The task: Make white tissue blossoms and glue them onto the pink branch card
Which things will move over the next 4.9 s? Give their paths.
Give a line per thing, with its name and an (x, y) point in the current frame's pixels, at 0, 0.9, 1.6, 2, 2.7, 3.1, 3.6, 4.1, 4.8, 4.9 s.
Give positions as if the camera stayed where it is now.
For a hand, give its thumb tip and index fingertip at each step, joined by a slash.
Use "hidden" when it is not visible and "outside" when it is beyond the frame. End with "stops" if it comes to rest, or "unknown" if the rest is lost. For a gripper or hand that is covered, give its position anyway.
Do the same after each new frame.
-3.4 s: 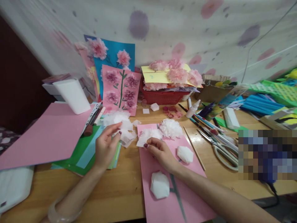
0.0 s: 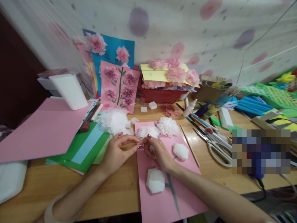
left hand: (137, 145)/(138, 142) (135, 142)/(135, 138) (138, 144)/(136, 148) (138, 146)/(134, 149) (138, 143)/(140, 143) (136, 143)/(137, 140) (140, 143)/(136, 145) (140, 147)/(134, 150) stops
right hand: (148, 135)/(140, 148) (144, 139)/(142, 150) (143, 143)/(144, 151) (143, 146)/(143, 151) (143, 144)/(138, 149) (143, 147)/(137, 148) (145, 148)/(140, 151) (142, 147)/(141, 150) stops

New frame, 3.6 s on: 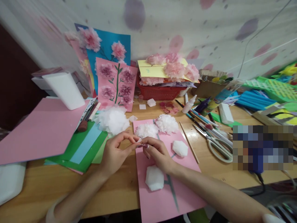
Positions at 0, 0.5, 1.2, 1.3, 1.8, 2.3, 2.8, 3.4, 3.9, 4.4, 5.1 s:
small stack of white tissue squares: (142, 144) (139, 147) (138, 145) (138, 145) (138, 142) (137, 142) (135, 143) (133, 144) (132, 144) (137, 142) (140, 140)
thin white tissue square: hidden hidden hidden hidden hidden hidden hidden (129, 139) (124, 134) hidden hidden
left hand: (138, 142)/(134, 144) (138, 146)/(132, 150) (138, 147)/(133, 151) (137, 146)/(134, 151) (138, 146)/(138, 141) (134, 142)/(136, 141) (132, 140)/(133, 141) (125, 135)/(127, 136) (120, 130)/(122, 131) (135, 140)/(137, 141) (120, 126)/(123, 125)
right hand: (144, 146)/(139, 150) (140, 146)/(139, 149) (141, 145)/(138, 148) (140, 145)/(138, 148) (141, 144)/(139, 145) (138, 143)/(138, 146) (137, 146)/(137, 148) (138, 147)/(140, 149) (139, 147)/(140, 148) (138, 145)/(137, 146) (141, 141)/(140, 145)

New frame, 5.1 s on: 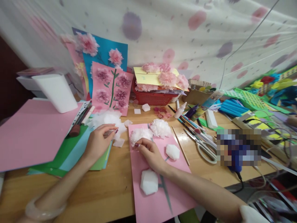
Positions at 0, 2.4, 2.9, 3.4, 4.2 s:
small stack of white tissue squares: (135, 145) hidden hidden (147, 147) (146, 150)
right hand: (137, 146)/(135, 150) (144, 135)/(144, 142) (146, 134)/(144, 141) (147, 131)/(137, 134) (139, 141)/(136, 137)

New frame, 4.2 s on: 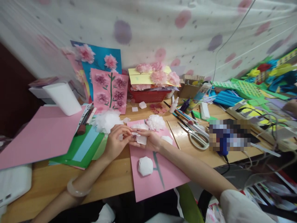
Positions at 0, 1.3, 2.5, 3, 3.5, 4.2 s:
small stack of white tissue squares: (141, 140) (126, 134) (132, 136) (153, 160) (143, 128) (141, 121)
left hand: (132, 134)/(130, 137) (122, 133)/(119, 132) (127, 139)/(128, 136) (148, 154)/(146, 153) (143, 127)/(139, 126) (139, 120)/(142, 118)
right hand: (135, 133)/(132, 130) (134, 137)/(132, 139) (130, 125)/(131, 127) (108, 71)/(103, 72) (148, 75)/(147, 82) (119, 93)/(117, 98)

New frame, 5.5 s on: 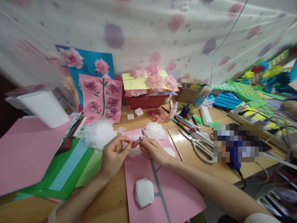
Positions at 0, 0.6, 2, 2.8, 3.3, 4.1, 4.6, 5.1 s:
thin white tissue square: hidden hidden hidden (130, 144) (111, 134) hidden hidden hidden
left hand: (131, 143)/(131, 143) (134, 149)/(132, 151) (128, 143)/(130, 138) (126, 142)/(128, 142) (108, 130)/(108, 129) (131, 146)/(130, 150) (133, 147)/(130, 151) (134, 149)/(130, 153)
right hand: (139, 137)/(135, 149) (137, 146)/(139, 154) (137, 144)/(136, 151) (137, 146)/(137, 151) (137, 146)/(138, 149) (138, 147)/(135, 150) stops

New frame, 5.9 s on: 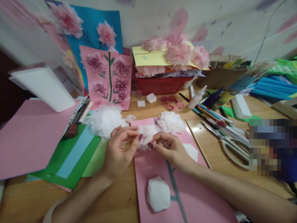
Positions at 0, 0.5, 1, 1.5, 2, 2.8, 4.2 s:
small stack of white tissue squares: (148, 140) (148, 139) (146, 140) (158, 145) (149, 139) (152, 144) (147, 140)
thin white tissue square: (143, 137) (112, 117) hidden hidden hidden hidden hidden
left hand: (138, 136)/(139, 137) (107, 117)/(105, 115) (128, 128)/(131, 127) (155, 153)/(158, 150) (145, 143)/(142, 145) (142, 139)/(140, 144) (139, 139)/(141, 141)
right hand: (150, 144)/(149, 145) (150, 142)/(150, 143) (149, 143)/(146, 141) (161, 126)/(149, 129) (154, 147)/(144, 135) (155, 145)/(146, 137) (149, 143)/(152, 146)

